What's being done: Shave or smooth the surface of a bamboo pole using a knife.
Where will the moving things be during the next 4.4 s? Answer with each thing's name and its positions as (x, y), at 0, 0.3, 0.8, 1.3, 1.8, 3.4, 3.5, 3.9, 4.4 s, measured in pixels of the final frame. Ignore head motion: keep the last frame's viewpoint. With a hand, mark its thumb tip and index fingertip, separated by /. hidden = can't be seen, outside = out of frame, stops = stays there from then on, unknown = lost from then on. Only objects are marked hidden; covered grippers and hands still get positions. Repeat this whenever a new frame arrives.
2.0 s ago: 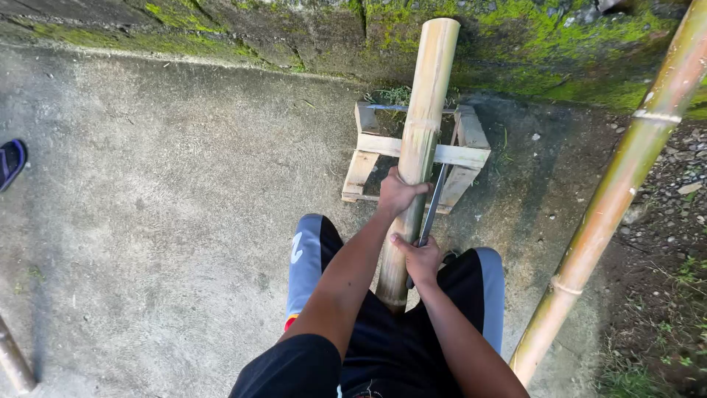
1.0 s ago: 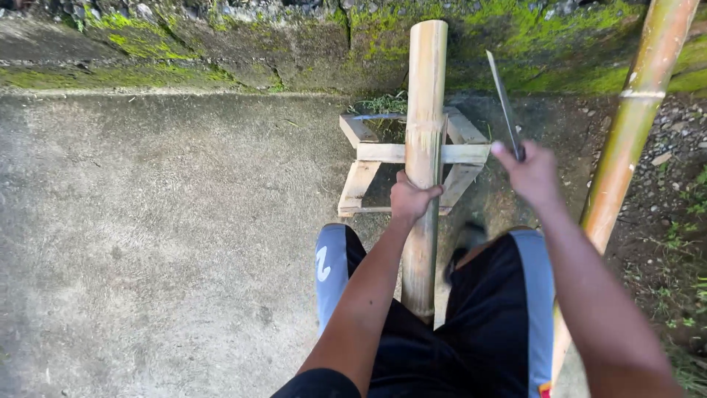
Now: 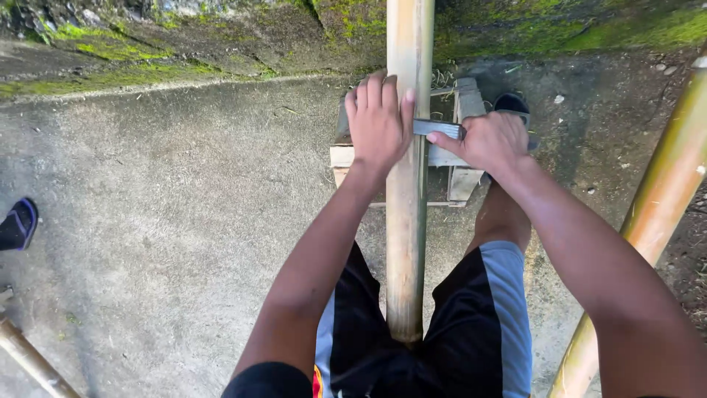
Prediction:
long knife with dark handle: (437, 129) (440, 130) (439, 131) (438, 118) (439, 89) hidden hidden (437, 53) (440, 108)
left hand: (409, 93)/(392, 76) (412, 85)/(397, 72) (411, 85)/(397, 75) (407, 71)/(396, 69) (405, 38)/(395, 46) unknown
right hand: (431, 141)/(471, 141) (429, 144)/(471, 148) (428, 143)/(473, 149) (426, 132)/(470, 138) (425, 102)/(467, 106) unknown

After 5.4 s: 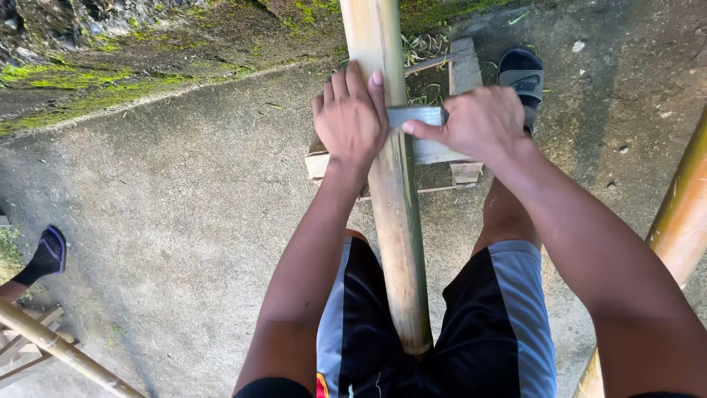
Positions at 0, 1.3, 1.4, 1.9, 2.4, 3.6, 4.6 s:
long knife with dark handle: (420, 116) (428, 135) (427, 133) (426, 134) (423, 121) (439, 130) (426, 106)
left hand: (375, 75)/(353, 62) (373, 96)/(356, 81) (375, 97)/(357, 81) (376, 94)/(359, 79) (375, 75)/(359, 63) (351, 94)/(332, 63) (380, 62)/(358, 50)
right hand: (408, 136)/(465, 135) (413, 159)/(473, 158) (411, 158)/(470, 154) (409, 158)/(467, 149) (407, 136)/(459, 129) (429, 145)/(477, 149) (414, 128)/(465, 128)

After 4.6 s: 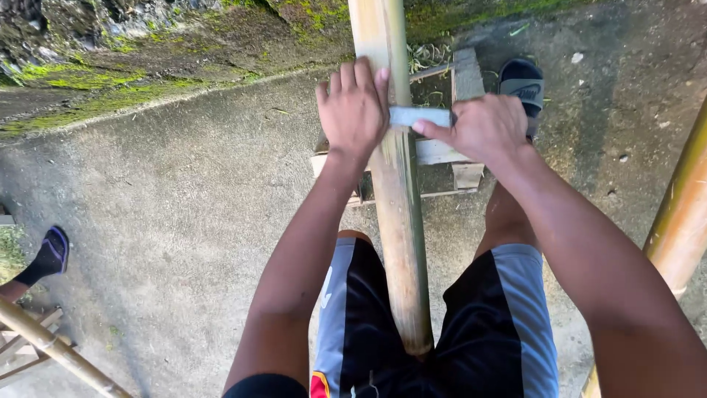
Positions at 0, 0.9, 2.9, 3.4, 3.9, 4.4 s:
long knife with dark handle: (429, 117) (424, 94) hidden hidden (424, 59) (430, 120)
left hand: (384, 75)/(364, 64) (376, 46)/(352, 33) (336, 29)/(326, 37) unknown
right hand: (417, 139)/(467, 139) (412, 112)/(463, 112) unknown

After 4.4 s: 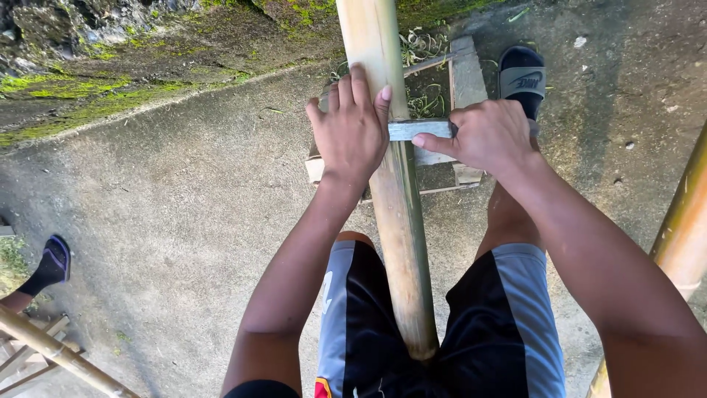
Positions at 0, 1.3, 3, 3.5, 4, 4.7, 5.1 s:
long knife with dark handle: (429, 130) (431, 111) hidden hidden (419, 39) (484, 145) (483, 159)
left hand: (385, 88)/(352, 64) (386, 68)/(348, 38) unknown
right hand: (417, 146)/(464, 137) (419, 130)/(467, 123) unknown

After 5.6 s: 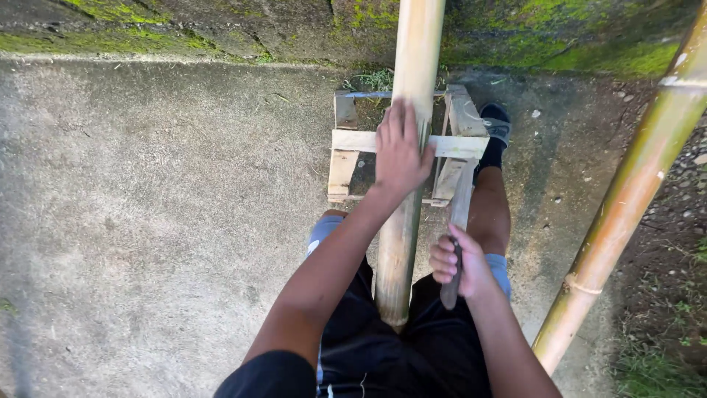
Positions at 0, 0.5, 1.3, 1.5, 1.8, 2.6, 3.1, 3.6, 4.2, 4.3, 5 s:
short pale shaved bamboo pole: (407, 157) (407, 157) (408, 161) (402, 159) (412, 149) (413, 136) stops
long knife with dark handle: (457, 227) (460, 248) (462, 241) (461, 249) (500, 184) (441, 19) (438, 8) (437, 4) (436, 10) (433, 26) (432, 31)
left hand: (431, 145)/(405, 103) (358, 34)/(353, 53) outside/(391, 14) (370, 3)/(376, 20) (442, 74)/(394, 33) (444, 63)/(402, 40) stops
right hand: (452, 225)/(456, 251) (449, 253)/(451, 275) (447, 252)/(449, 274) (450, 250)/(452, 273) (495, 194)/(476, 221) (433, 32)/(457, 51) (433, 24)/(456, 47) (438, 15)/(455, 37) (432, 26)/(458, 49) (434, 31)/(461, 49) (431, 45)/(454, 52)

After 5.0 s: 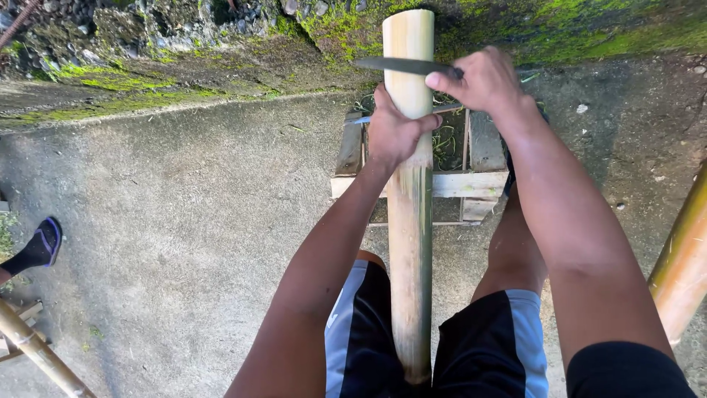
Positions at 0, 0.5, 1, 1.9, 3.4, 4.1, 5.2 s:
long knife with dark handle: (429, 69) (431, 69) (504, 152) (480, 184) (465, 177) (481, 186) (448, 179)
left hand: (437, 118)/(392, 87) (438, 120)/(392, 89) (432, 58)/(377, 71) (340, 28)/(357, 37) (377, 82)/(345, 72) (378, 26)/(426, 32) (469, 179)/(463, 183)
right hand: (426, 87)/(458, 86) (430, 83)/(463, 91) (523, 159)/(475, 194) (496, 187)/(460, 218) (459, 189)/(451, 208) (479, 195)/(471, 219) (449, 215)/(455, 223)

